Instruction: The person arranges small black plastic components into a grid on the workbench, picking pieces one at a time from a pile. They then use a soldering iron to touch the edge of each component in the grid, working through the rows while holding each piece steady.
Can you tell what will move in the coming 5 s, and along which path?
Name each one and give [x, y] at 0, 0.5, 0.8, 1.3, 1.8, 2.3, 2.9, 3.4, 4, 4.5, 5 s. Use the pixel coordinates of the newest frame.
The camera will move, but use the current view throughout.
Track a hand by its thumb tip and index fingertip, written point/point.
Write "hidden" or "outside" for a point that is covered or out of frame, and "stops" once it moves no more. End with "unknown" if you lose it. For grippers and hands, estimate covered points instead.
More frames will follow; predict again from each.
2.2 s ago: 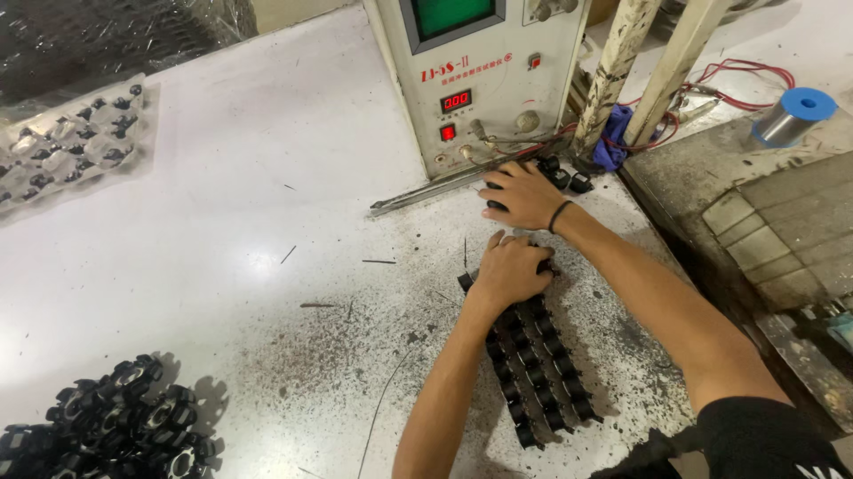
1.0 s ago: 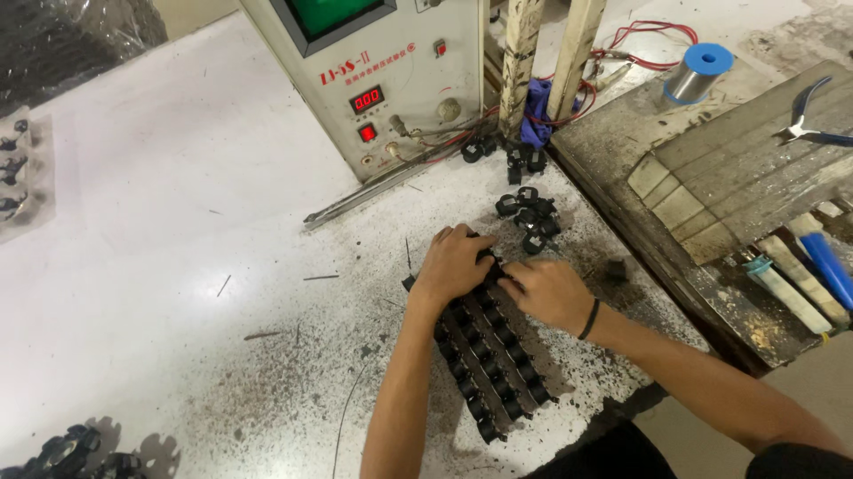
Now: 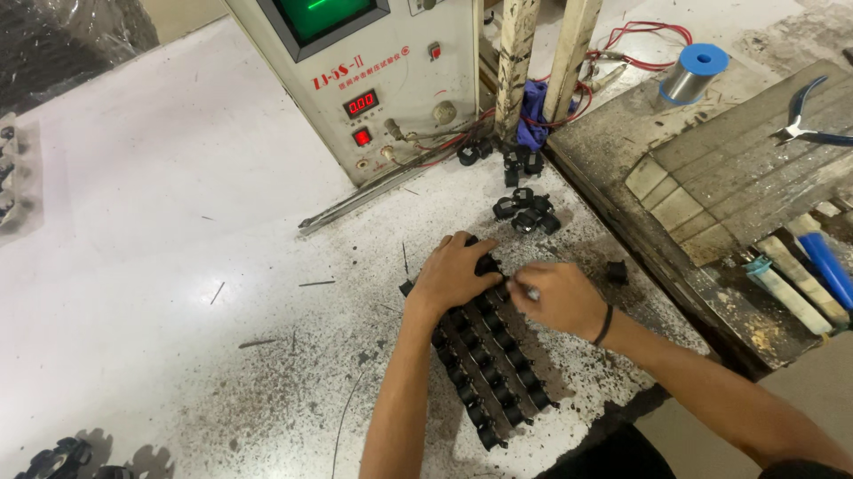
small black plastic component: [541, 205] [541, 205] [541, 205] [541, 205] [541, 205] [541, 205] [541, 205] [541, 205] [541, 205] [546, 221] [554, 362]
small black plastic component: [548, 224] [548, 224] [548, 224] [549, 237] [531, 320] [532, 318] [529, 321] [529, 321] hidden hidden hidden
small black plastic component: [525, 221] [538, 268] [531, 318] hidden hidden hidden hidden hidden hidden hidden hidden
small black plastic component: [616, 273] [616, 273] [616, 273] [616, 273] [616, 273] [616, 273] [616, 273] [585, 301] [545, 338] [551, 343] hidden
left hand: [500, 280]/[498, 240] [507, 300]/[495, 237] [510, 301]/[496, 237] [519, 306]/[501, 227] [520, 311]/[504, 234] [520, 313]/[502, 237] [519, 312]/[501, 237] [522, 313]/[500, 233] [535, 331]/[514, 232] [540, 320]/[510, 243] [551, 346]/[551, 341]
right hand: [508, 286]/[515, 287] [562, 289]/[541, 265] [538, 322]/[540, 319] [541, 240]/[548, 205] [537, 335]/[544, 326] [540, 321]/[551, 307] [543, 336]/[551, 314] [574, 285]/[598, 270] [552, 356]/[554, 338] [559, 227]/[568, 217] [573, 367]/[580, 360]

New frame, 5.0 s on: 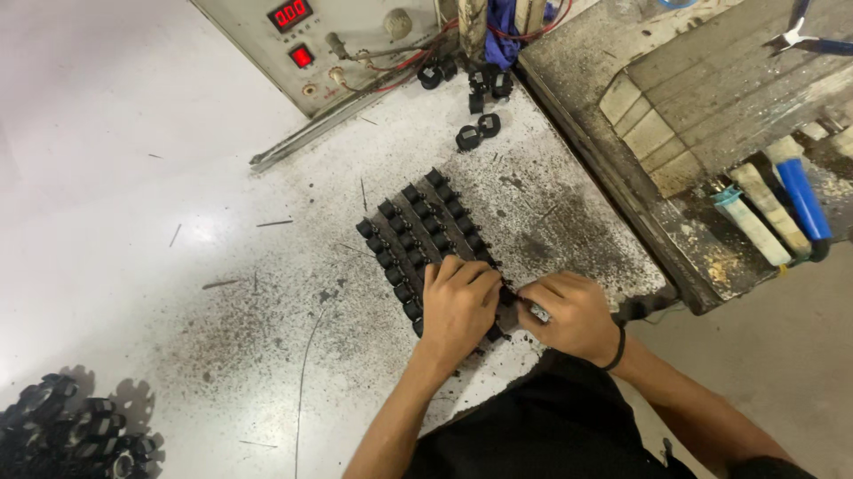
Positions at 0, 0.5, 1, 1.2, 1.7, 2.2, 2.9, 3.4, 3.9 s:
small black plastic component: [468, 137] [464, 147] [544, 300] [520, 314] [527, 314] [527, 314] [538, 315] [516, 365] [377, 451]
left hand: [496, 285]/[496, 279] [503, 314]/[499, 306] [507, 303]/[507, 298] [510, 300]/[509, 298] [509, 303]/[508, 297] [524, 312]/[521, 302] [533, 329]/[535, 309] [508, 383]/[503, 351] [383, 469]/[363, 439]
right hand: [518, 305]/[524, 298] [444, 160]/[455, 126] [559, 316]/[545, 291] [535, 330]/[532, 315] [542, 308]/[541, 301] [563, 290]/[562, 285] [569, 285]/[568, 284] [531, 347]/[508, 312] [400, 409]/[382, 399]

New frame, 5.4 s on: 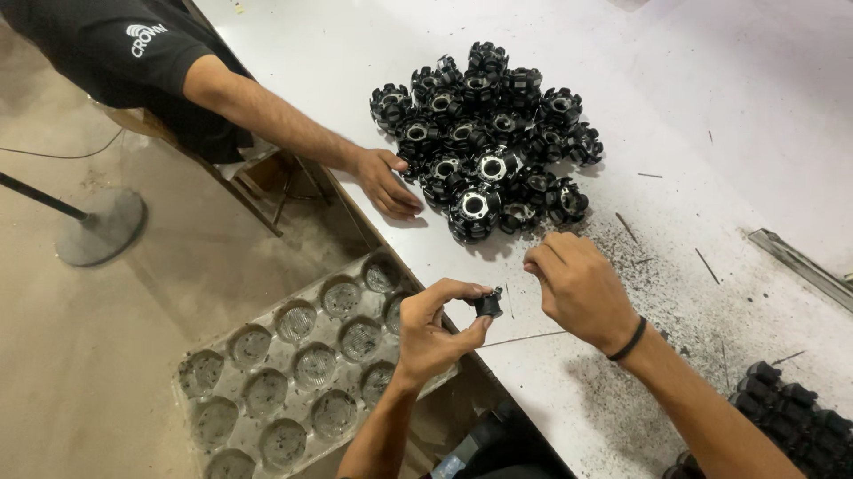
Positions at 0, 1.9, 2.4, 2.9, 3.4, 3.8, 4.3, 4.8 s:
small black plastic component: [488, 305] [401, 197] hidden hidden hidden hidden hidden hidden
left hand: [487, 318]/[482, 288] [421, 209]/[398, 194] [536, 223]/[546, 203] [639, 297]/[648, 278] outside outside outside outside

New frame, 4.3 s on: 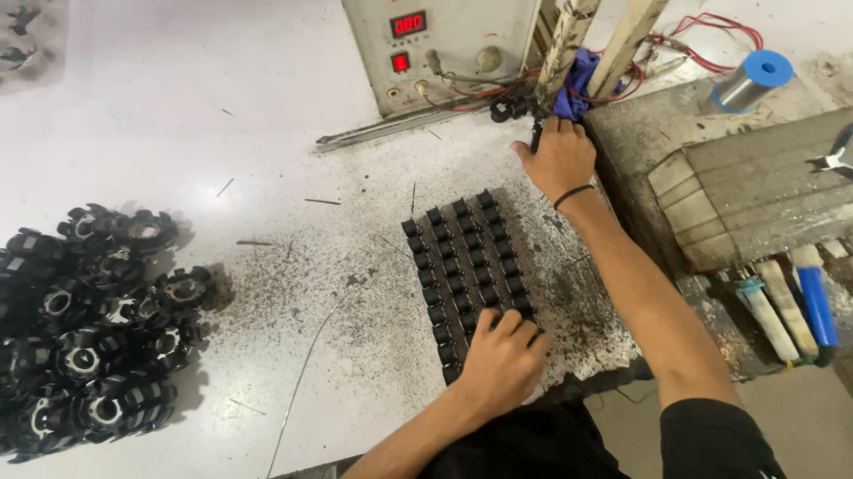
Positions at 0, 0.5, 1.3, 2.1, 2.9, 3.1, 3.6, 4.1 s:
small black plastic component: [536, 137] [505, 175] hidden hidden hidden hidden hidden hidden
small black plastic component: [543, 126] [543, 126] [517, 197] hidden hidden hidden hidden hidden
small black plastic component: [562, 128] [562, 128] [562, 128] [523, 225] hidden hidden hidden hidden
small black plastic component: [501, 110] [501, 110] [501, 110] [501, 110] [540, 211] [539, 219] [534, 253] hidden
small black plastic component: [518, 106] [518, 106] [518, 106] [518, 106] [543, 182] [549, 192] [544, 193] [533, 208]
left hand: [538, 360]/[543, 344] [484, 185]/[482, 182] [519, 170]/[526, 158] [514, 195]/[523, 181] [517, 217]/[521, 187] [518, 216]/[525, 181] [522, 214]/[528, 181] [524, 237]/[527, 181]
right hand: [501, 132]/[542, 110] [492, 166]/[498, 153] [510, 182]/[523, 185] [523, 211]/[530, 205] [532, 185]/[532, 142] [545, 214]/[543, 185] [539, 241]/[544, 232] [549, 220]/[542, 193]

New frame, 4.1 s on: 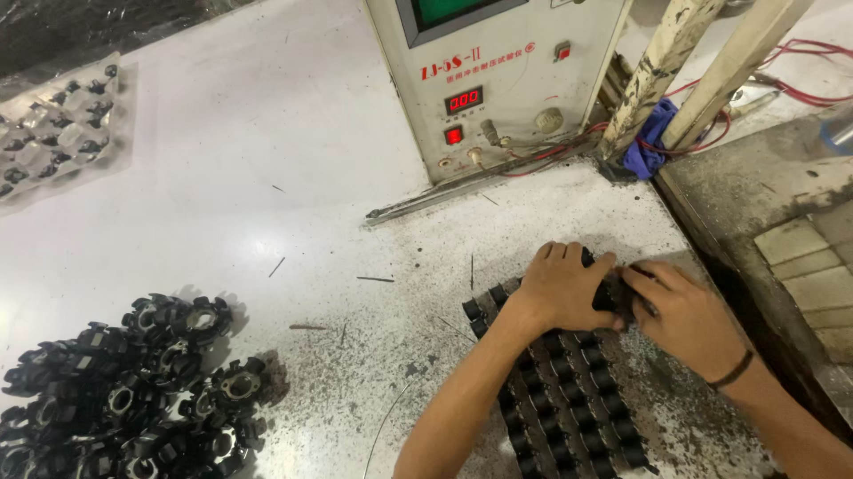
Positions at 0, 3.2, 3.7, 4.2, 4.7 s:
small black plastic component: hidden outside [617, 464] [698, 386] [650, 377]
left hand: [614, 329]/[609, 259] outside outside/[633, 413] [643, 343]/[627, 249] [638, 357]/[621, 264]
right hand: [641, 304]/[629, 273] [646, 402]/[651, 384] outside [707, 417]/[700, 386] [668, 397]/[677, 387]

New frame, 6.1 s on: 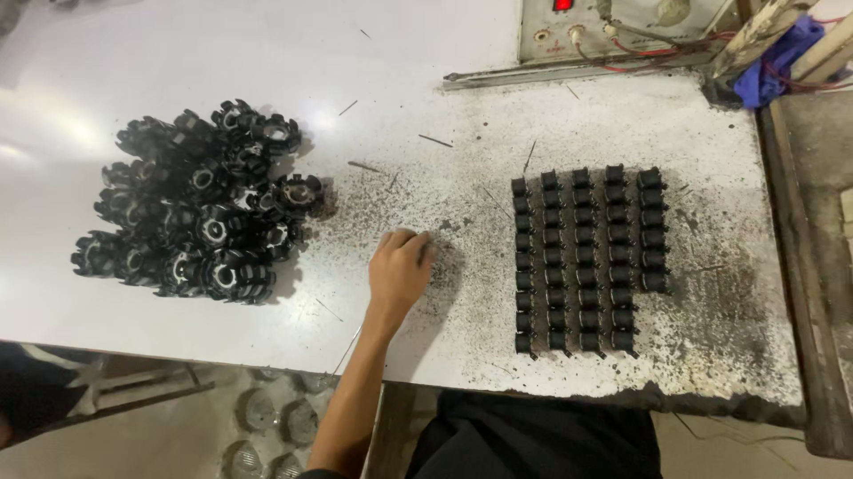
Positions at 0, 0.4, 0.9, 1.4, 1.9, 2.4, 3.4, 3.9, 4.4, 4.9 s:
soldering iron with white handle and teal collar: hidden [737, 395] [686, 344] outside [833, 396] [818, 370] [808, 335] [826, 319] [809, 311] [825, 290]
thin length of solder wire: [357, 339] [546, 312] [558, 293] [572, 269] [664, 331] hidden hidden [669, 295] hidden hidden
left hand: [431, 243]/[429, 234] [526, 326]/[532, 322] [661, 364]/[680, 362] [580, 195]/[603, 185] [633, 266]/[650, 253] [631, 278]/[649, 264] [634, 258]/[647, 246] [630, 235]/[658, 223] [635, 237]/[650, 225] [644, 221]/[660, 218]
right hand: [786, 384]/[808, 388] [722, 406]/[752, 394] [591, 399]/[615, 374] [828, 367]/[824, 346] [789, 360]/[797, 342] [770, 331]/[774, 313] [761, 299]/[767, 285] [775, 280]/[777, 268] [763, 279]/[771, 262] [771, 256]/[772, 235]

